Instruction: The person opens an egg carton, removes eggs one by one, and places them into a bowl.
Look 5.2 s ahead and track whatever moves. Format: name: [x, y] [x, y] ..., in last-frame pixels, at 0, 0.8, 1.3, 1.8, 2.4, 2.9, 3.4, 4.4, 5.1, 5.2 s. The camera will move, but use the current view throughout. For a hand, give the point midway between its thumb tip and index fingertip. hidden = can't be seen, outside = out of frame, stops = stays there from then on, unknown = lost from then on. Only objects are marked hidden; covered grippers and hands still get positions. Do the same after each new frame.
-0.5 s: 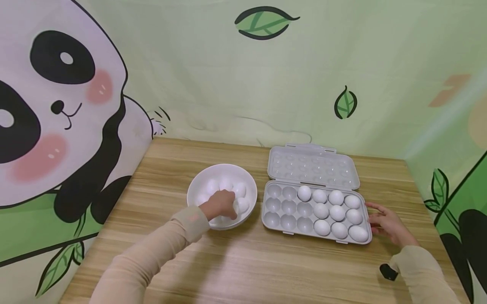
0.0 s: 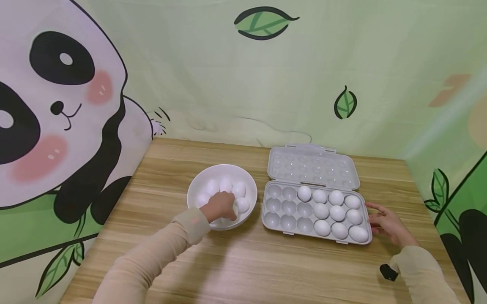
white egg: [304, 193] [304, 193] [304, 193] [304, 193] [304, 193] [305, 193] [305, 193] [289, 163] [251, 170] [247, 175]
left hand: [230, 207] [230, 209] [230, 208] [238, 196] [287, 187] [299, 188] [298, 189] [284, 163] [249, 170] [246, 175]

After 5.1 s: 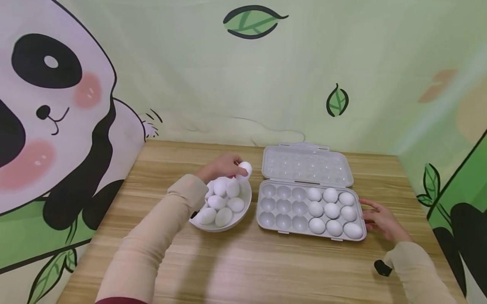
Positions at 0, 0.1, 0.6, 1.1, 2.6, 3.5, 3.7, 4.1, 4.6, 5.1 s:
white egg: [244, 170] [241, 175] [235, 196] [237, 205] [238, 207] stops
left hand: [243, 171] [240, 175] [234, 195] [234, 205] [234, 206] [250, 190] [268, 188] [295, 207] [311, 218] [311, 223]

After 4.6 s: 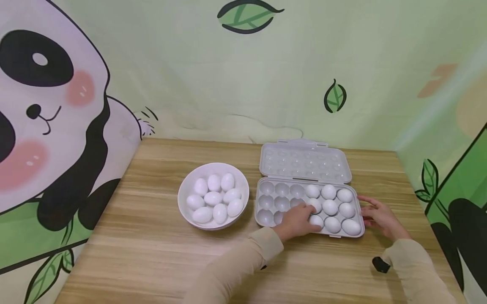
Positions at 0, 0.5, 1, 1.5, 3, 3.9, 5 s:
white egg: [316, 222] [317, 222] [316, 219] [307, 204] [232, 179] [235, 181] [234, 183]
left hand: [309, 215] [309, 221] [308, 219] [300, 199] [230, 173] [233, 177] [234, 178]

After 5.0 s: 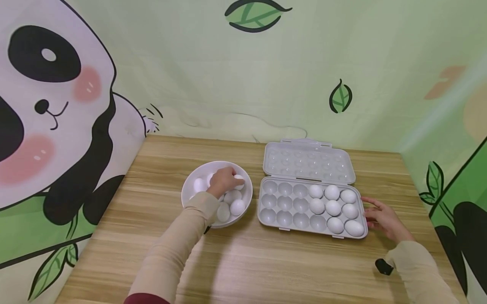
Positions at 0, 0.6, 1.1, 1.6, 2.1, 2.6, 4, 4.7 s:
white egg: [317, 206] [317, 206] [317, 206] [318, 205] [318, 205] [314, 187] [249, 176] [239, 186]
left hand: [238, 176] [275, 170] [308, 197] [310, 201] [311, 201] [309, 186] [248, 170] [239, 180]

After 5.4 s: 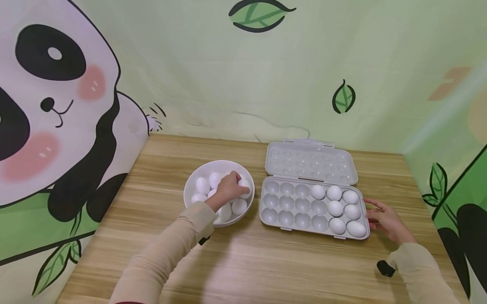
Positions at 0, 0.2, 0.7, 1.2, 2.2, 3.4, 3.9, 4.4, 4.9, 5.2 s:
white egg: [318, 192] [318, 192] [318, 192] [318, 192] [318, 192] [319, 191] [318, 189] [300, 164] [270, 155] [249, 166]
left hand: [242, 183] [242, 184] [242, 184] [242, 186] [294, 183] [311, 188] [312, 185] [297, 163] [268, 157] [249, 164]

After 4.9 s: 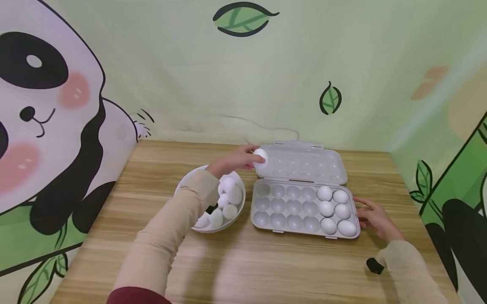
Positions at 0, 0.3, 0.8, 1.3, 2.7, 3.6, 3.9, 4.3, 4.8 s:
white egg: [259, 157] [239, 169] [220, 186] [211, 198] [209, 203] stops
left hand: [258, 159] [239, 167] [221, 184] [211, 197] [212, 199] [290, 197] [310, 209] [318, 215] [323, 220]

